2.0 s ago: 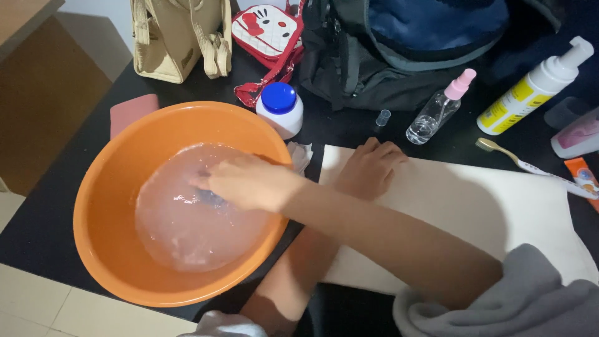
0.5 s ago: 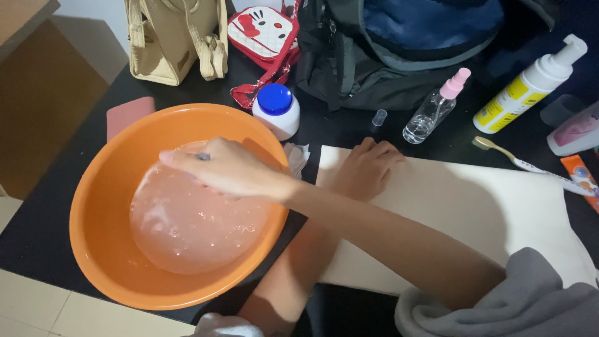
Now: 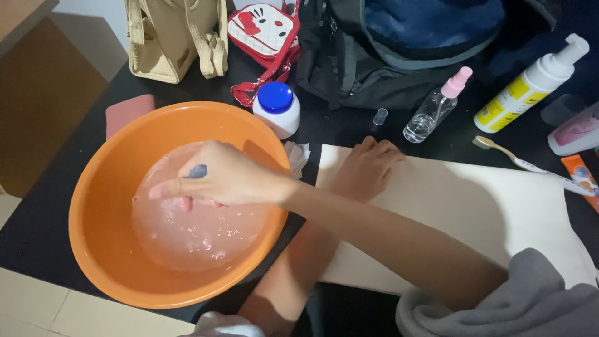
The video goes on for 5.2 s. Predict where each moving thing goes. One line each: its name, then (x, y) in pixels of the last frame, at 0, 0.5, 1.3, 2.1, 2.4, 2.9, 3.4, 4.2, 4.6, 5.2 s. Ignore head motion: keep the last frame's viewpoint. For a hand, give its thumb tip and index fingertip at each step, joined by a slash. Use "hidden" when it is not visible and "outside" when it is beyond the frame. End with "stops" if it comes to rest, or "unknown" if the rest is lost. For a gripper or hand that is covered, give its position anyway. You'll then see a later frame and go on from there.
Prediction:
small purple cloth: (197, 173) (205, 158) (199, 171) hidden hidden (201, 146) (212, 135) hidden hidden (168, 172)
right hand: (161, 185)/(181, 203) (162, 150)/(205, 195) (154, 154)/(176, 191) (189, 132)/(215, 178) (189, 133)/(216, 178) (157, 163)/(182, 169) (142, 117)/(219, 138) (162, 106)/(197, 166) (153, 113)/(194, 170) (146, 187)/(119, 140)

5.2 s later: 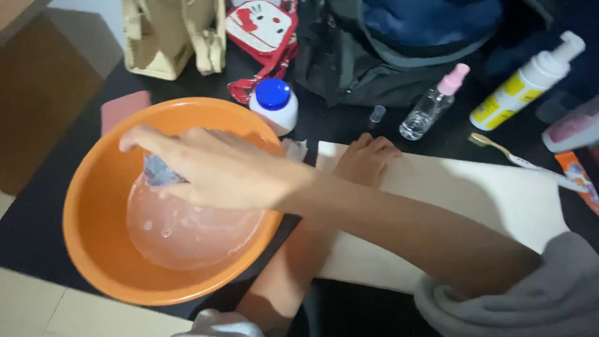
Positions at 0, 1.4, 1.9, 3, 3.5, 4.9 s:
small purple cloth: (162, 170) (566, 214) (546, 205) (427, 273) (384, 208) outside
left hand: (382, 164)/(399, 158) (377, 161)/(400, 159) (393, 162)/(411, 157) (393, 163)/(405, 164) (377, 131)/(399, 132) (427, 239)/(427, 221)
right hand: (139, 186)/(111, 138) (589, 196)/(585, 210) (548, 193)/(559, 193) outside/(402, 264) (374, 282)/(364, 222) outside/(589, 157)

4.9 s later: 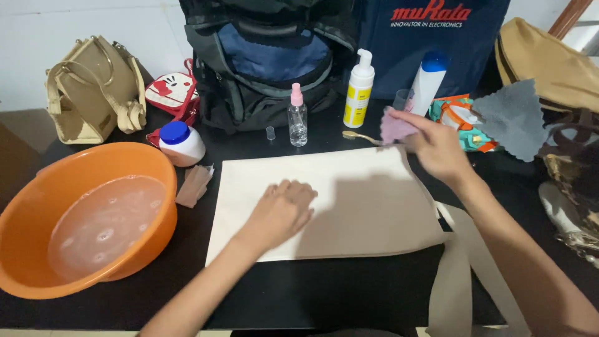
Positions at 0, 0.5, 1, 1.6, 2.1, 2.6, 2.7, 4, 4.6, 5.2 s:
small purple cloth: (397, 126) (403, 267) outside (427, 68) stops
cream canvas tote bag: (320, 204) (320, 204) (320, 204) (320, 204) (321, 208) (292, 212) (291, 212) (286, 204) stops
clear spray bottle with pink top: (298, 117) (298, 117) (298, 117) (298, 117) (298, 117) (298, 117) (298, 117) (448, 200) (489, 208) (535, 285)
left hand: (310, 211)/(310, 199) (301, 230)/(306, 215) (305, 210)/(299, 215) (296, 214)/(297, 211) (277, 232)/(269, 196) (235, 219)/(239, 191) (229, 215)/(238, 194) (296, 215)/(302, 208) stops
right hand: (404, 141)/(386, 120) (409, 251)/(397, 279) (526, 14)/outside (442, 95)/(431, 58) (410, 207)/(411, 183) (388, 209)/(376, 185) (383, 205)/(377, 184) (421, 198)/(417, 159) (463, 204)/(462, 164) (496, 280)/(506, 269)

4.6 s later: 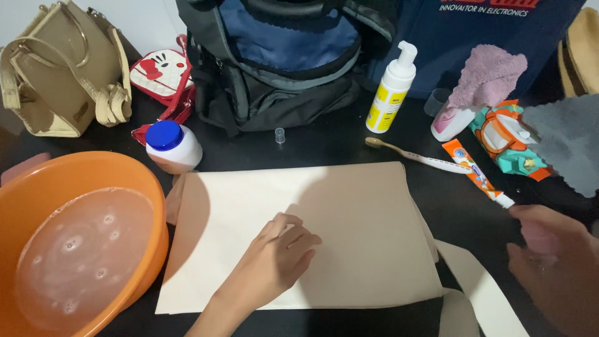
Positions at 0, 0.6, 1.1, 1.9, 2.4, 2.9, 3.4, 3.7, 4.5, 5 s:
clear spray bottle with pink top: (548, 262) (561, 319) (439, 145) (312, 111) stops
white and yellow foam pump bottle: (391, 91) (391, 91) (391, 91) (391, 91) (389, 87) (396, 75) (415, 96) (452, 166) (453, 214) (463, 229)
right hand: (513, 251)/(522, 205) (518, 310)/(530, 298) (435, 160)/(458, 77) (381, 92)/(441, 45) (374, 106)/(402, 82) (380, 88)/(408, 67) (397, 110)/(432, 73) (438, 182)/(447, 125) (412, 213)/(395, 172) (430, 229)/(398, 183)

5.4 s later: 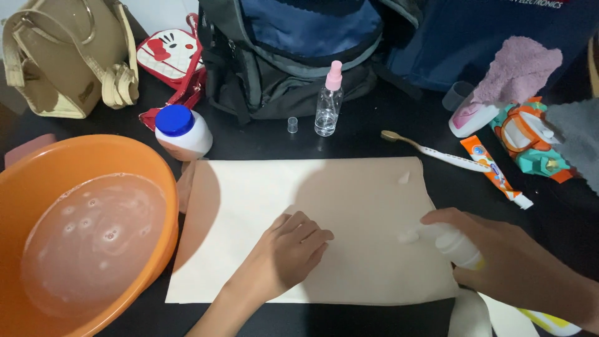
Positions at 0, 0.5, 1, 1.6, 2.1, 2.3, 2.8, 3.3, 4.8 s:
white and yellow foam pump bottle: (494, 277) (506, 258) (410, 80) (394, 78) stops
white toothbrush: (435, 154) (435, 154) (435, 154) (435, 154) (443, 168) (444, 167) (525, 178) (467, 172) (469, 158)
left hand: (323, 242)/(329, 238) (322, 243)/(328, 238) (321, 239)/(324, 235) (321, 240)/(325, 239) (323, 241)/(327, 239) (314, 235)/(320, 231) (309, 213)/(314, 205) (299, 197)/(303, 199) (301, 197)/(305, 191)
right hand: (469, 277)/(424, 225) (468, 260)/(435, 194) (397, 88)/(443, 2) (430, 146)/(439, 107) (426, 167)/(434, 149) (425, 175)/(431, 165) (476, 211)/(454, 184) (475, 212)/(443, 201) (471, 190)/(444, 179)

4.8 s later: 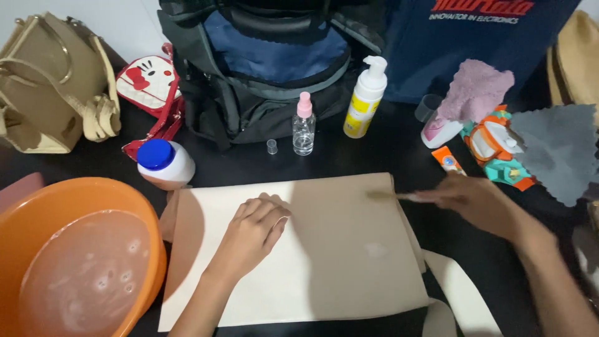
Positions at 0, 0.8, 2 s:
white toothbrush: (417, 198) (425, 199) (399, 190)
right hand: (442, 202)/(417, 192) (452, 207)/(426, 193) (423, 195)/(402, 186)

